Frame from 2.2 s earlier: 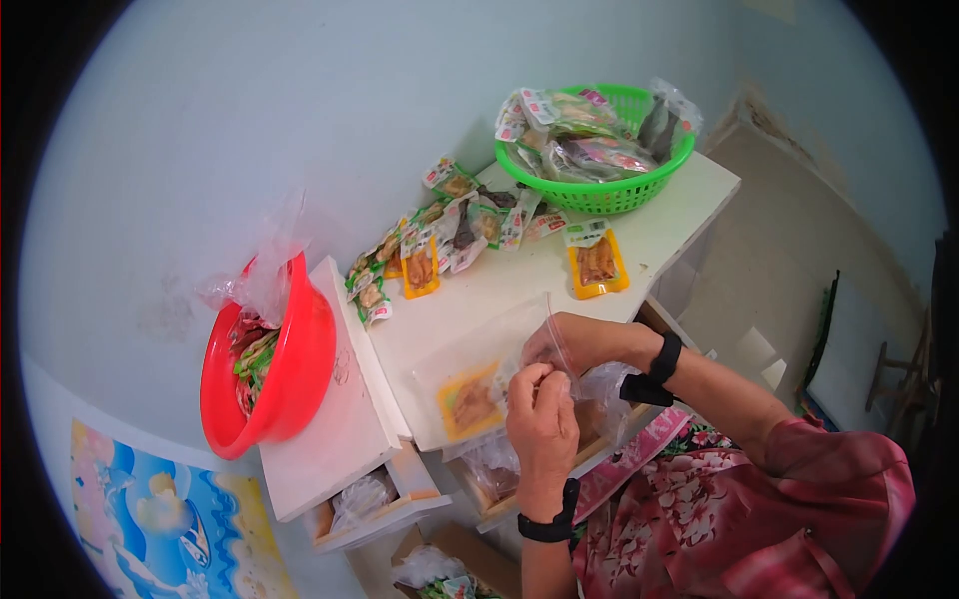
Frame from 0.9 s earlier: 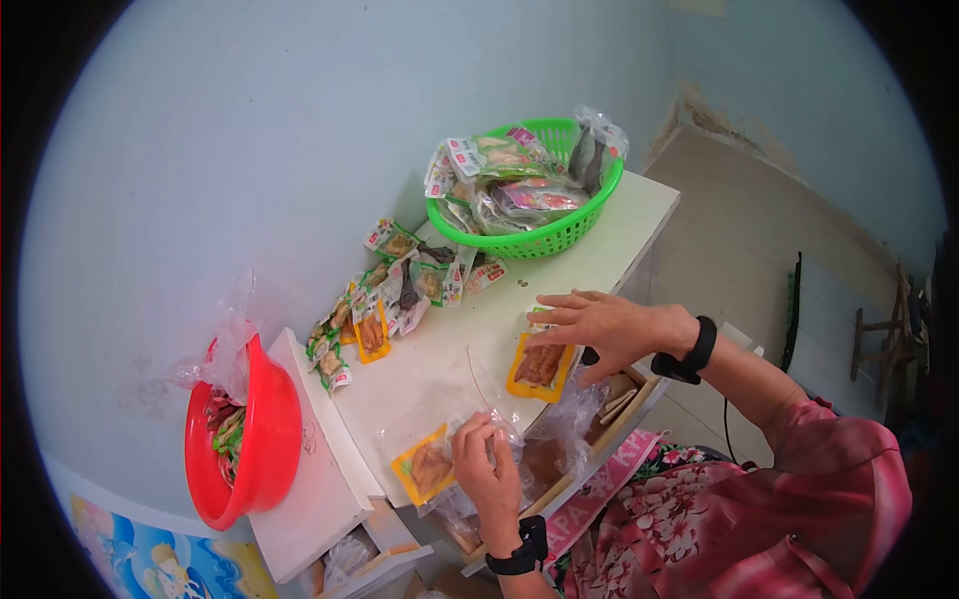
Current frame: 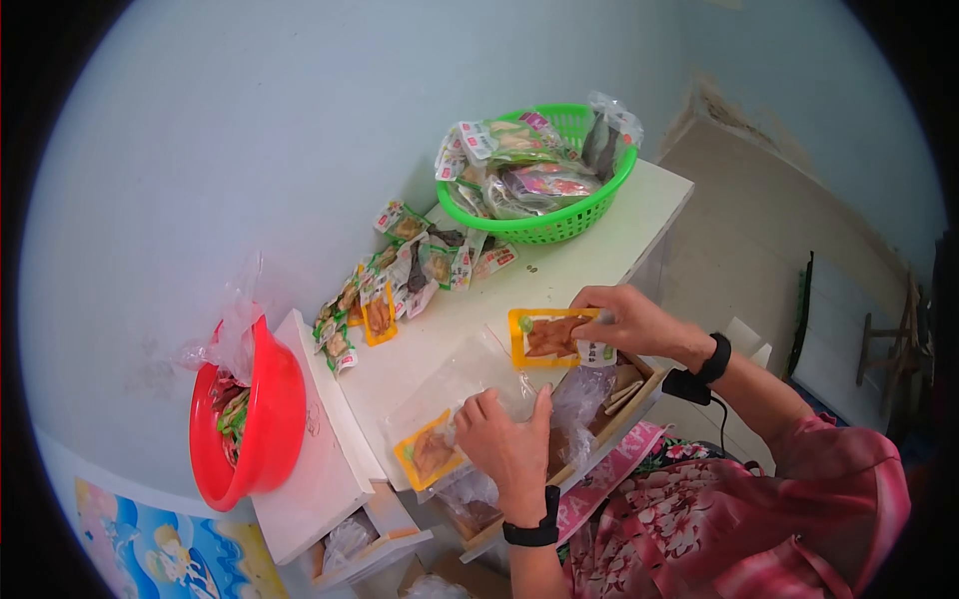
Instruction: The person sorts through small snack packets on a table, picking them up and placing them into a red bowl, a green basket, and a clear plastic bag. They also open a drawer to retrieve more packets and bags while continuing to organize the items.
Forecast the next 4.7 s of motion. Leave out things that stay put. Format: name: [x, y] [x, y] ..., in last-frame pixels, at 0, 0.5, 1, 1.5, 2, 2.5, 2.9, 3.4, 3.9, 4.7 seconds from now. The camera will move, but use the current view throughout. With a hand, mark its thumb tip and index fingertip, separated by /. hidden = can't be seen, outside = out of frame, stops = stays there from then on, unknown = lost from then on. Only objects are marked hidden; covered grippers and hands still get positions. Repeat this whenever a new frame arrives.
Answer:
clear plastic zip bag: [457, 412] [453, 415] [451, 414] [477, 404] [470, 403] [471, 400] [485, 386] [492, 374] [493, 381] [486, 382]
yellow snack packet: [430, 451] [430, 450] [432, 450] [454, 444] [464, 437] [478, 428] [476, 426] [480, 420] [481, 423] [456, 434]
yellow snack packet: [557, 338] [545, 360] [546, 366] [486, 391] [473, 383] [449, 397] [460, 379] [469, 365] [469, 369] [459, 378]
yellow snack packet: [379, 313] [379, 313] [379, 313] [379, 313] [379, 313] [379, 313] [379, 313] [380, 307] [380, 304] [580, 285]
left hand: [540, 392]/[499, 395] [532, 392]/[498, 400] [506, 403]/[504, 406] [556, 372]/[549, 366] [449, 442]/[387, 421] [456, 428]/[397, 386] [429, 385]/[382, 358] [391, 315]/[354, 313] [390, 312]/[380, 305] [517, 399]/[501, 386]
right hand: [580, 334]/[575, 318] [565, 352]/[560, 345] [561, 363]/[555, 348] [511, 369]/[491, 349] [518, 372]/[492, 344] [487, 361]/[464, 339] [523, 327]/[522, 318] [527, 334]/[520, 322] [530, 325]/[525, 319] [605, 270]/[603, 276]

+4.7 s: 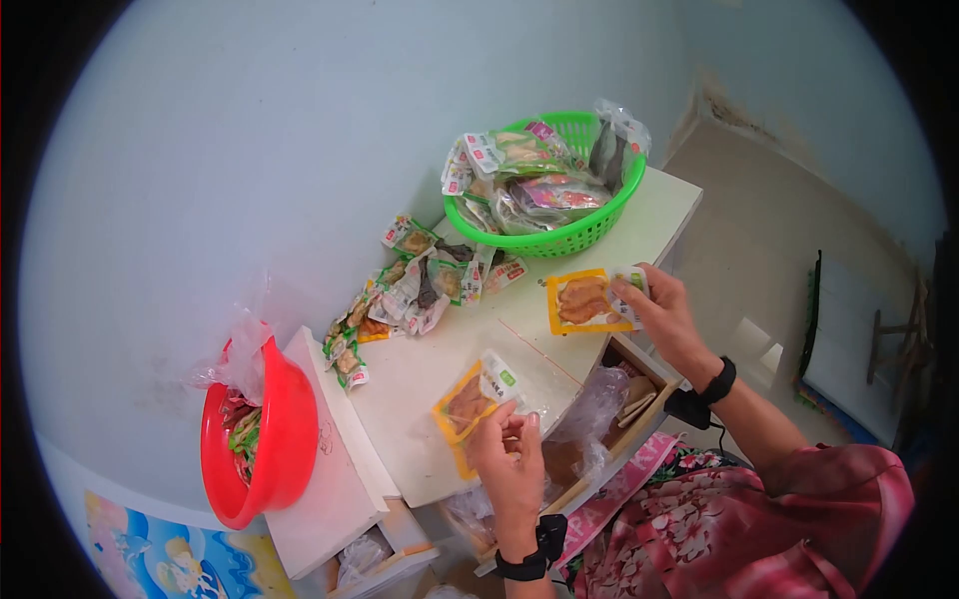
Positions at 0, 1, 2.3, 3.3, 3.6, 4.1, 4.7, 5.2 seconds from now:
clear plastic zip bag: [499, 401] [479, 408] [505, 376] [502, 362] [502, 369] [502, 367] [506, 371] [507, 361]
yellow snack packet: [472, 400] [469, 401] [484, 360] [485, 350] [484, 352] [486, 352] [488, 354] [490, 346]
yellow snack packet: [592, 301] [553, 371] [504, 396] [501, 388] [501, 392] [501, 393] [504, 395] [505, 388]
yellow snack packet: [373, 328] [373, 328] [373, 328] [371, 329] [382, 330] [379, 320] [413, 364] [415, 365]
clear packet with dark drumstick: [426, 289] [426, 289] [426, 289] [426, 289] [426, 289] [430, 289] [465, 300] [465, 298]
left hand: [531, 418]/[515, 405] [530, 402]/[526, 402] [520, 427]/[467, 396] [381, 334]/[368, 338] [378, 332]/[359, 336] [394, 324]/[386, 318] [392, 389]/[387, 391] [374, 277]/[374, 279]
right hand: [617, 286]/[615, 291] [565, 344]/[567, 348] [532, 342]/[529, 336] [551, 330]/[545, 321] [551, 337]/[545, 326] [549, 338]/[541, 328] [552, 342]/[544, 333] [555, 344]/[544, 334]

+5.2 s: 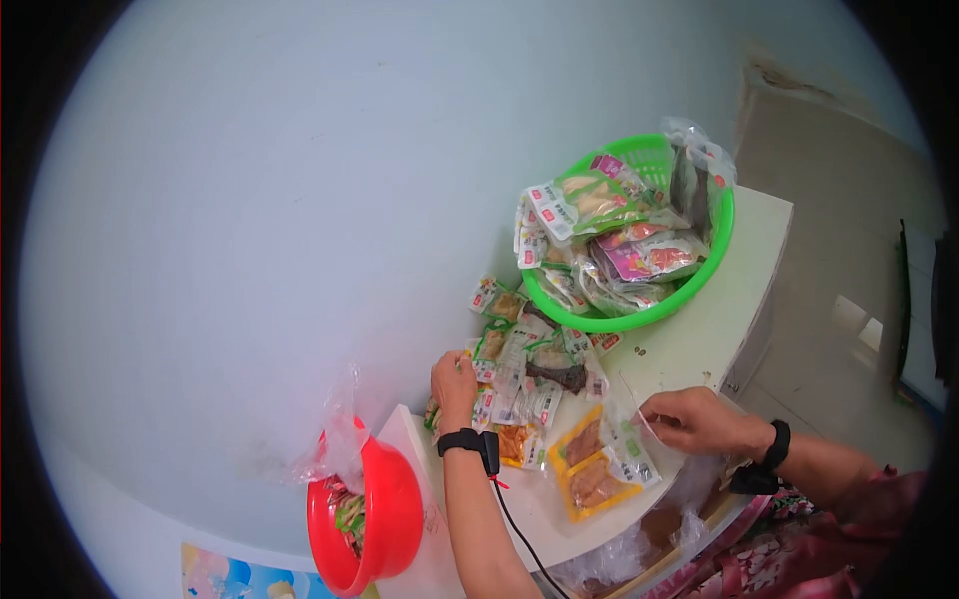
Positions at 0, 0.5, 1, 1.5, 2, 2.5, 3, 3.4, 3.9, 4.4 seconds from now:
clear plastic zip bag: [604, 454] [601, 448] [604, 455] [611, 466] [617, 489] [617, 474] [615, 462] [616, 466] [609, 479] [624, 480]
yellow snack packet: [586, 440] [583, 434] [585, 438] [591, 452] [593, 477] [591, 459] [595, 446] [599, 449] [604, 462] hidden
yellow snack packet: [602, 482] [597, 479] [600, 485] [605, 494] [603, 513] [587, 508] [594, 493] [594, 495] [595, 503] [609, 512]
yellow snack packet: hidden [483, 393] [465, 366] [487, 415] [672, 550] [705, 395] [710, 397] [715, 408] [688, 444] [620, 466]
left hand: [463, 358]/[463, 358] [465, 355]/[462, 354] [439, 360]/[439, 360] [440, 410]/[443, 410] [644, 520]/[644, 508] [681, 455]/[639, 459] [677, 439]/[655, 446] [655, 465]/[652, 470] [665, 477]/[665, 476] [694, 485]/[694, 479]
right hand: [654, 432]/[642, 422] [652, 434]/[642, 425] [653, 433]/[645, 425] [663, 409]/[656, 407] [678, 528]/[666, 509] [728, 380]/[719, 373] [735, 381]/[722, 376] [742, 385]/[730, 388] [710, 421]/[696, 414] [637, 446]/[630, 436]

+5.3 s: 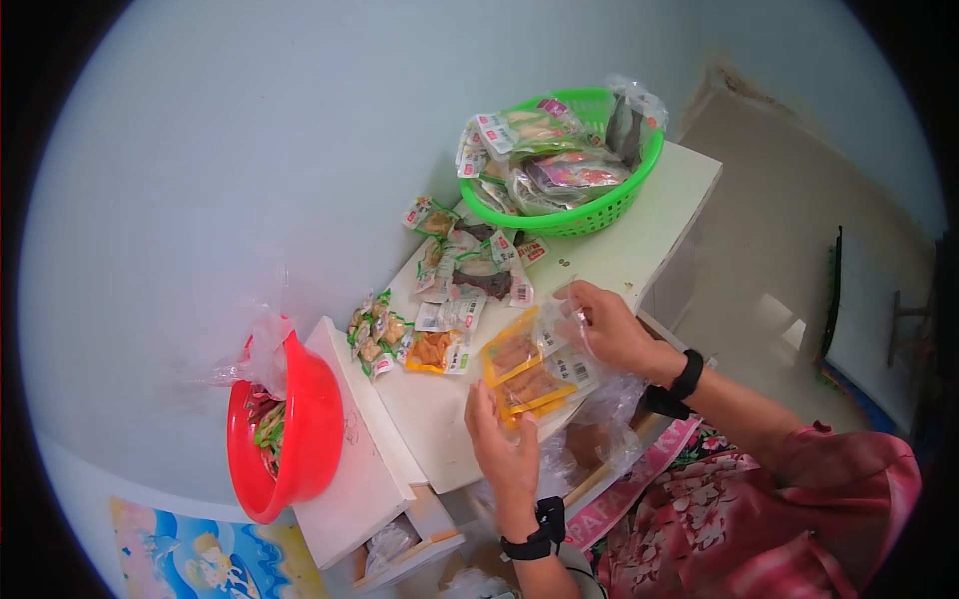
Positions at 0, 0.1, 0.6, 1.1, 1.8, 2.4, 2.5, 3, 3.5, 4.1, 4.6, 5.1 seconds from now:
clear plastic zip bag: [539, 362] [541, 362] [547, 358] [556, 358] [596, 332] [583, 341] [582, 338] [570, 342] [544, 351] [505, 369] [546, 362] [546, 359]
yellow snack packet: [520, 349] [520, 349] [525, 345] [534, 342] [585, 312] [564, 322] [564, 324] [561, 329] [545, 344] [520, 354] [552, 348] [553, 345]
yellow snack packet: [435, 352] [435, 352] [437, 351] [428, 359] [519, 385] [685, 302] [688, 303] [703, 302] [696, 316] [685, 327] stops
left hand: [527, 418]/[478, 384] [504, 411]/[466, 381] [451, 351]/[400, 330] [436, 359]/[417, 358] [501, 396]/[491, 389] [607, 388]/[566, 355] [592, 391]/[556, 362] [557, 409]/[549, 400] [532, 416]/[530, 413] [489, 429]/[484, 417] [531, 414]/[519, 396] [533, 412]/[523, 391]
right hand: [560, 330]/[562, 306] [575, 313]/[574, 297] [590, 315]/[581, 306] [597, 296]/[589, 291] [637, 336]/[621, 324] [719, 282]/[713, 289] [722, 285]/[716, 291] [733, 285]/[726, 295] [725, 297]/[717, 307] [718, 304]/[710, 313] stops

